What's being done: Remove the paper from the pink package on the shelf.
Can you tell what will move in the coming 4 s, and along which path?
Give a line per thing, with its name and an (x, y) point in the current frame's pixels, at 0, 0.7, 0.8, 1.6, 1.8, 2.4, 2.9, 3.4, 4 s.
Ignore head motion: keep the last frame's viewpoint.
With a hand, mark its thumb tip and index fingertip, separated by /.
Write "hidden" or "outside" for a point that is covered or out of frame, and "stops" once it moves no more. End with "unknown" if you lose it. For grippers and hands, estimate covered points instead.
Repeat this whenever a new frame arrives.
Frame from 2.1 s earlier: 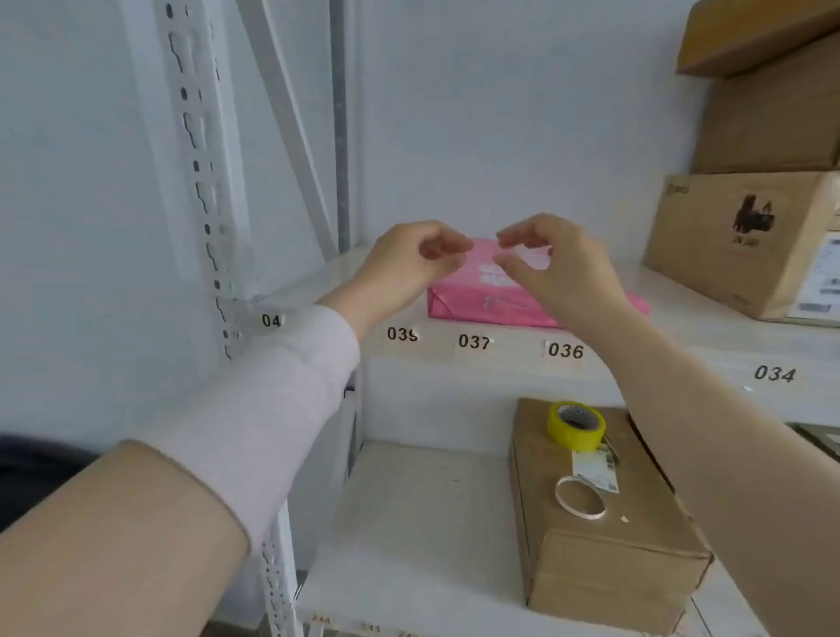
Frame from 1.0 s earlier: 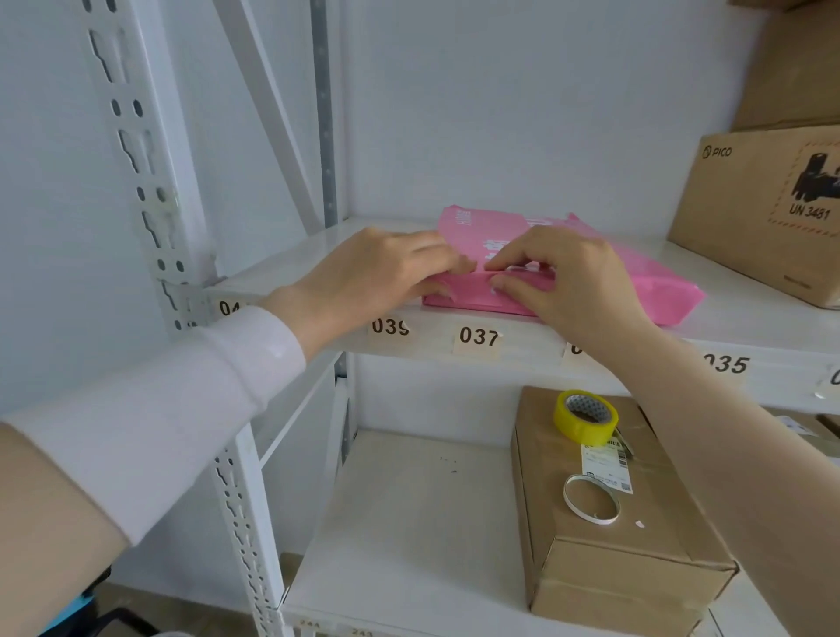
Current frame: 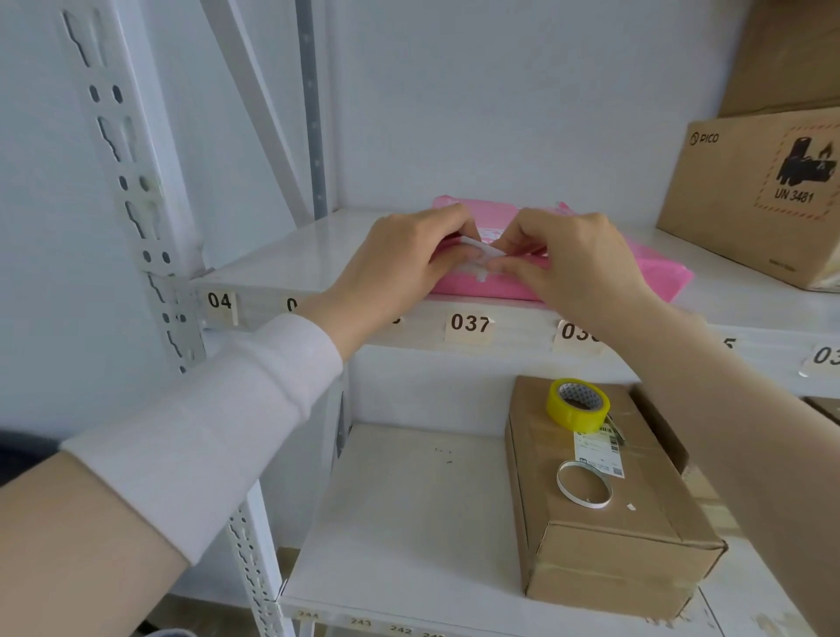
pink paper package: (525, 250) (520, 249) (519, 249) (528, 245) (542, 246) (564, 247) (547, 244) stops
left hand: (476, 244)/(462, 245) (505, 260)/(492, 245) (503, 262)/(492, 241) (482, 235)/(477, 246) (517, 240)/(498, 241) (559, 260)/(521, 244) (607, 294)/(614, 267) (634, 280)/(621, 265) (656, 273)/(623, 265)
right hand: (481, 262)/(497, 247) (505, 259)/(518, 252) (508, 254)/(519, 249) (564, 265)/(573, 245) (589, 250)/(593, 245) (642, 264)/(649, 258) (668, 237)/(674, 225) (660, 265)/(672, 269) (691, 259)/(703, 272)

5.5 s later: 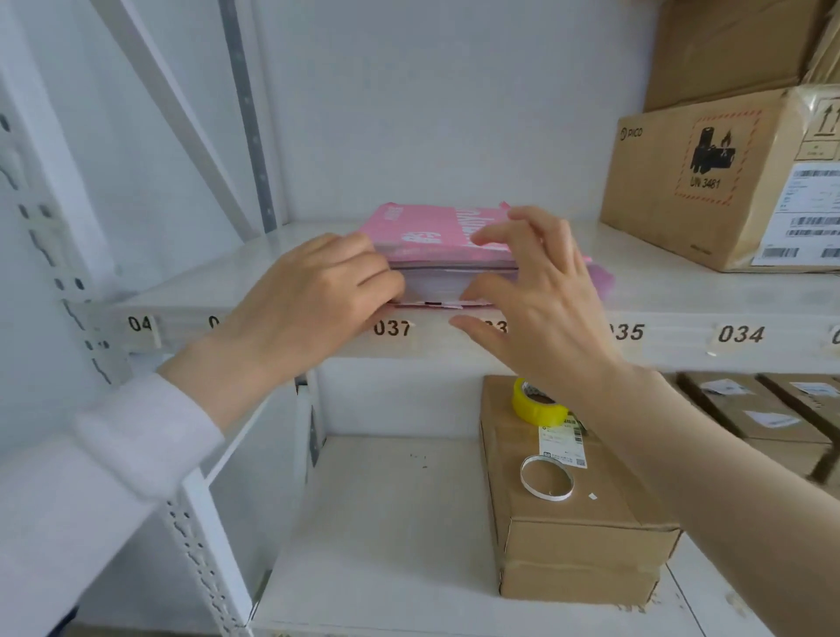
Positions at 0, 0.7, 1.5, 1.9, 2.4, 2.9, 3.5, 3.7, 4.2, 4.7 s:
stack of white paper: hidden hidden (452, 264) (457, 260) (458, 258) (458, 253) (464, 281) (461, 284) (465, 303) (474, 348)
left hand: (387, 282)/(381, 292) (341, 276)/(326, 275) (379, 262)/(393, 283) (403, 247)/(403, 254) (410, 256)/(409, 257) (423, 254)/(410, 261) (399, 285)/(385, 288) (316, 261)/(302, 298) (360, 313)/(382, 326) (377, 339)/(396, 345)
right hand: (453, 315)/(477, 306) (392, 282)/(409, 290) (490, 279)/(482, 286) (512, 250)/(509, 263) (508, 248)/(514, 263) (517, 252)/(520, 264) (523, 280)/(537, 294) (606, 252)/(613, 287) (561, 315)/(555, 328) (572, 313)/(553, 332)

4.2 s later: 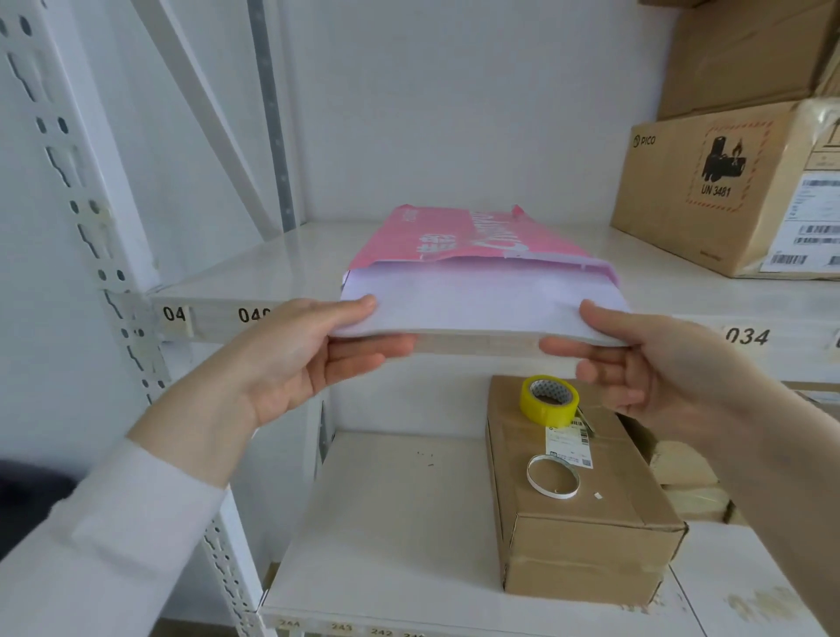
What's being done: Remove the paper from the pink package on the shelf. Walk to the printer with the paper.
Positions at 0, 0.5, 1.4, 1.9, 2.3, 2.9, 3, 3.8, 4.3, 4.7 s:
stack of white paper: (480, 299) (489, 342) (512, 557) outside hidden hidden hidden hidden hidden hidden
left hand: (381, 307)/(402, 319) (398, 332)/(416, 338) (397, 472)/(426, 483) outside unknown
right hand: (572, 313)/(565, 325) (582, 311)/(563, 329) (618, 494)/(582, 495) outside unknown

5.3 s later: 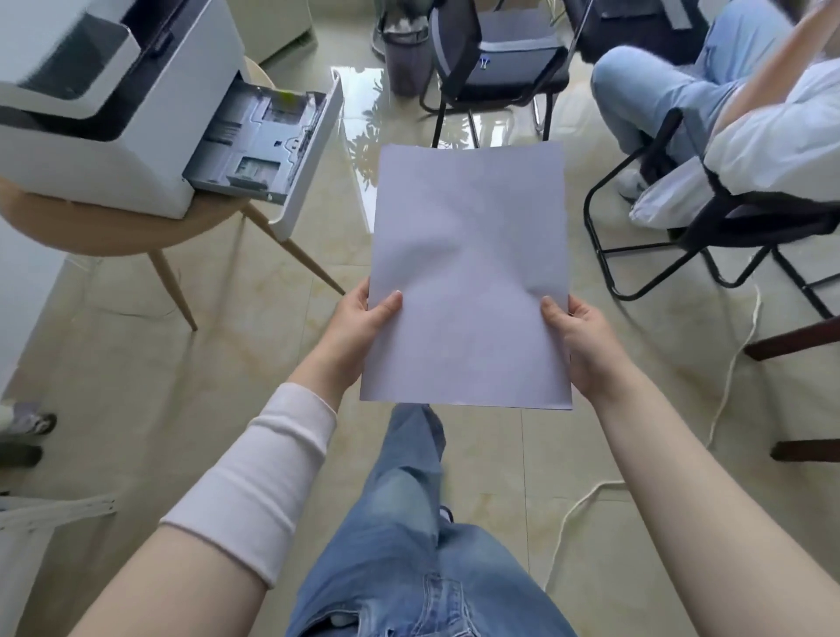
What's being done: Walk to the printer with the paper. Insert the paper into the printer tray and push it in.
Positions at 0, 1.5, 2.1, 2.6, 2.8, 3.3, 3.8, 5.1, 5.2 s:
stack of white paper: (469, 274) (344, 90) (307, 121) (288, 141) (281, 146) (269, 149) (264, 150) (259, 139) (263, 148)
left hand: (401, 290)/(405, 277) (323, 108)/(318, 113) (296, 133)/(288, 140) (270, 153)/(269, 168) (262, 162)/(264, 175) (252, 161)/(252, 179) (255, 175)/(250, 191) (293, 157)/(304, 216) (296, 148)/(323, 193)
right hand: (538, 299)/(527, 287) (371, 53)/(368, 56) (322, 83)/(322, 87) (304, 107)/(305, 111) (293, 113)/(292, 113) (292, 109)/(303, 119) (286, 108)/(288, 115) (307, 108)/(342, 96) (302, 130)/(338, 151)

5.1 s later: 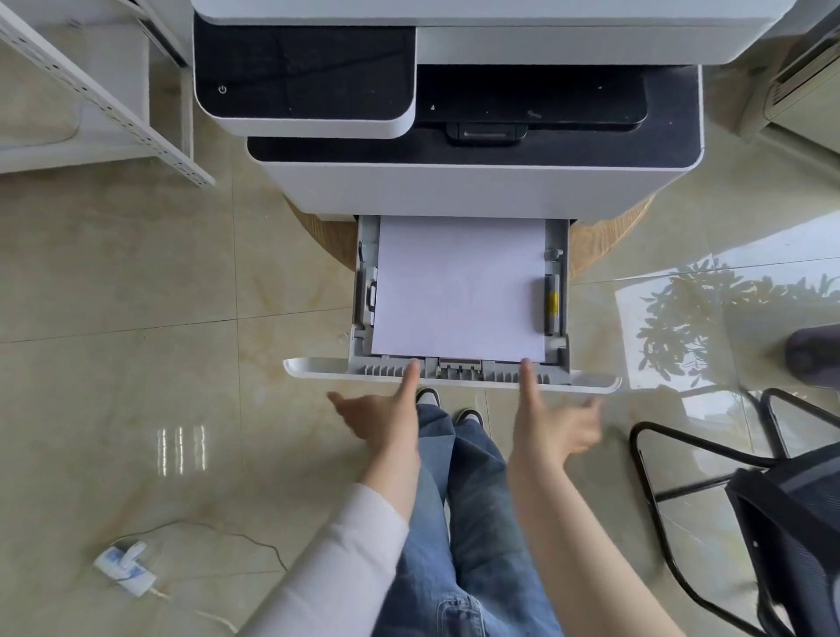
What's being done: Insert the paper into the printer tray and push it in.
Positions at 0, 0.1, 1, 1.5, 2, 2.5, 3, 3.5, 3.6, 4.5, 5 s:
left hand: (414, 361)/(333, 392) (443, 354)/(406, 391) (403, 325)/(316, 290) (405, 327)/(351, 314) (404, 328)/(343, 308) (410, 343)/(341, 299) (438, 323)/(358, 264) (453, 291)/(434, 242) (452, 294)/(434, 244) (374, 303)/(372, 283) (365, 297)/(365, 293)
right hand: (517, 361)/(584, 395) (477, 357)/(486, 397) (460, 363)/(463, 374) (532, 340)/(595, 300) (518, 352)/(567, 302) (517, 354)/(571, 298) (490, 320)/(583, 277) (455, 297)/(490, 251) (461, 298)/(494, 255) (555, 296)/(554, 296) (558, 298)/(561, 305)

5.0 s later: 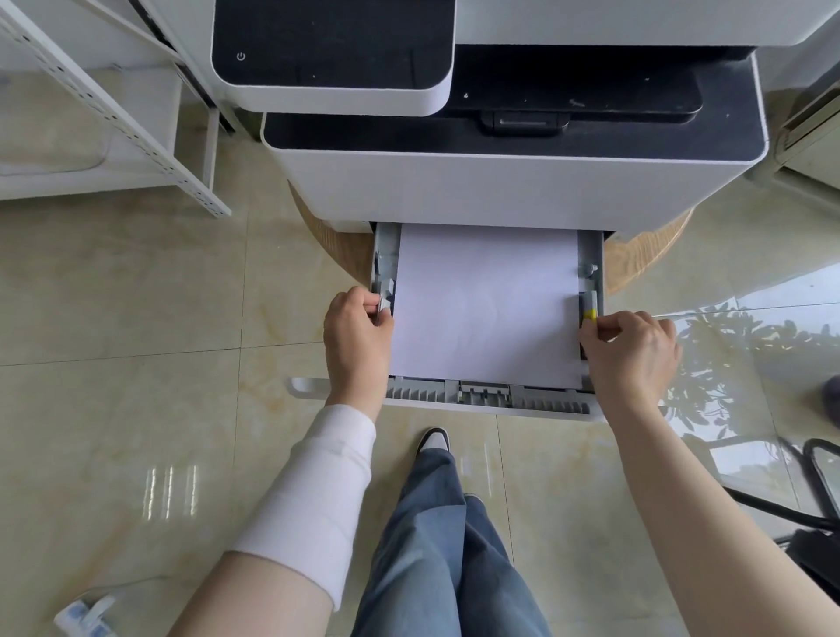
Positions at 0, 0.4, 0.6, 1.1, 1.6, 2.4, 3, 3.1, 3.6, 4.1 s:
printer paper tray: (486, 322) (486, 322) (486, 322) (486, 322) (486, 322) (486, 322) (491, 258) (491, 254) (486, 248) (478, 235)
left hand: (379, 311)/(379, 307) (385, 313)/(377, 302) (384, 316)/(376, 311) (388, 299)/(379, 284) (378, 306)/(380, 289) (383, 399)/(350, 393) (395, 268)/(290, 199) (384, 261)/(274, 198) (380, 247)/(337, 204) (371, 233)/(329, 209)
right hand: (594, 317)/(596, 326) (593, 315)/(595, 325) (593, 317)/(598, 330) (591, 309)/(591, 314) (589, 313)/(589, 311) (581, 400)/(613, 373) (574, 271)/(707, 227) (586, 267)/(707, 219) (582, 265)/(634, 227) (592, 242)/(633, 220)

